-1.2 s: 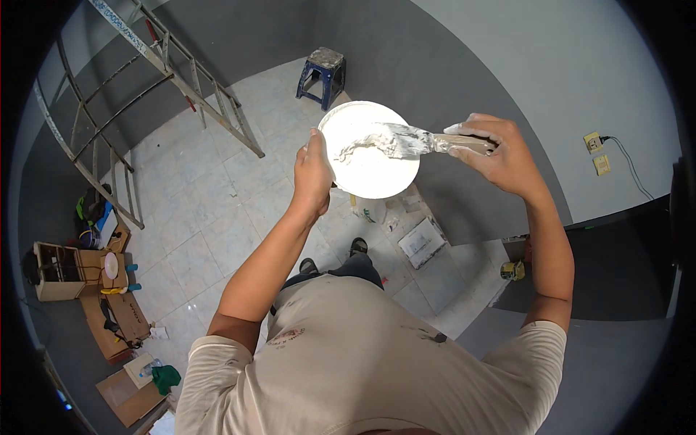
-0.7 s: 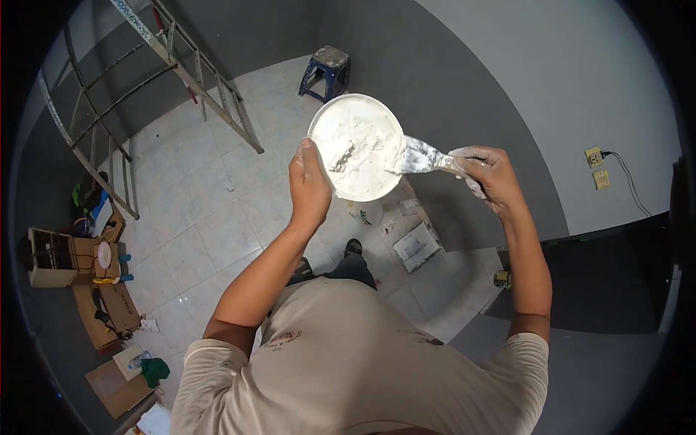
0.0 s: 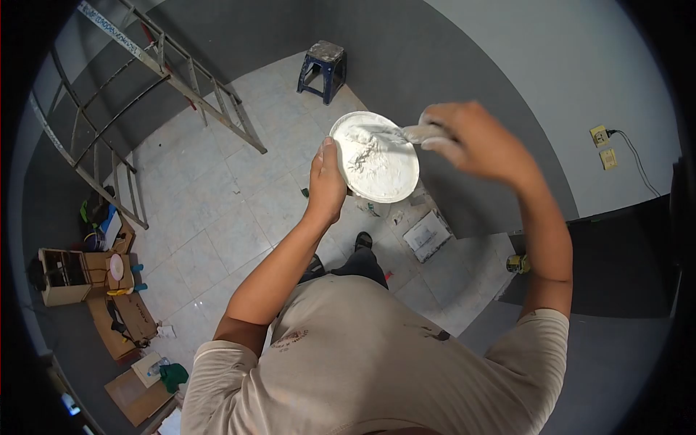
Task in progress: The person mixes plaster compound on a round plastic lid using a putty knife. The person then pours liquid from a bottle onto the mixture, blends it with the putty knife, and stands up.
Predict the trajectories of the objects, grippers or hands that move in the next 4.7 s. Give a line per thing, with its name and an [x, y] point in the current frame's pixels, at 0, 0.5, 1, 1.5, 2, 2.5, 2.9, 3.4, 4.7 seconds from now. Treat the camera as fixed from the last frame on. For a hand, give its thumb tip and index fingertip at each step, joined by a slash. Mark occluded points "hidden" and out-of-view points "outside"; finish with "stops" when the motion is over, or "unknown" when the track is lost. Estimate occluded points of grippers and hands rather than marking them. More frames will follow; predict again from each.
round white plastic lid with plaster: [374, 157] [358, 137] [360, 137] [343, 129] [345, 131] [365, 152] [371, 173] [354, 148] [341, 145]
putty knife with wooden handle: [413, 135] [382, 160] [414, 161] [423, 169] [385, 186] [437, 163] [450, 145] [388, 157] [396, 141]
left hand: [331, 139]/[351, 142] [306, 125]/[327, 121] [302, 121]/[327, 120] [300, 139]/[316, 134] [326, 163]/[329, 149] [327, 183]/[328, 168] [330, 190]/[320, 170] [293, 157]/[302, 138] [321, 184]/[303, 130]
right hand: [431, 156]/[423, 136] [411, 188]/[397, 163] [450, 181]/[436, 167] [450, 179]/[433, 165] [408, 201]/[395, 189] [464, 172]/[452, 160] [470, 146]/[460, 135] [422, 194]/[404, 164] [428, 163]/[416, 138]

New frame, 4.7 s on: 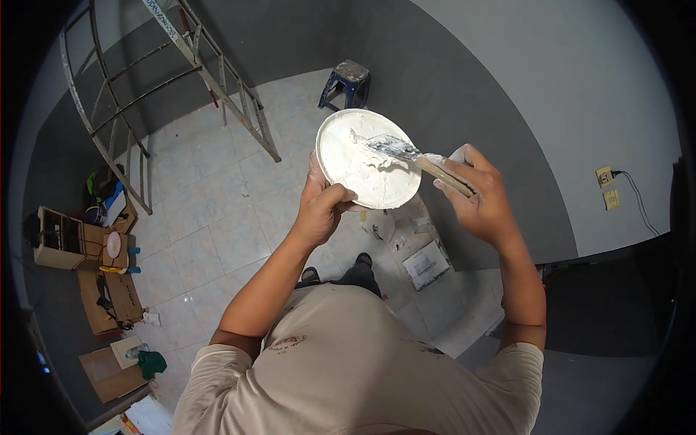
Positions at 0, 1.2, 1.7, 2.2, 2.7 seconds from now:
round white plastic lid with plaster: [369, 159] [365, 152] [330, 90] [333, 48] [347, 60]
putty knife with wooden handle: [420, 161] [388, 169] [334, 108] [334, 60] [346, 67]
left hand: [346, 191]/[334, 140] [342, 178]/[346, 155] [313, 104]/[317, 95] [314, 49]/[322, 48] [337, 58]/[342, 59]
right hand: [445, 184]/[437, 161] [388, 208]/[398, 182] [380, 171]/[391, 150] [353, 256]/[354, 269] [326, 164]/[328, 173]

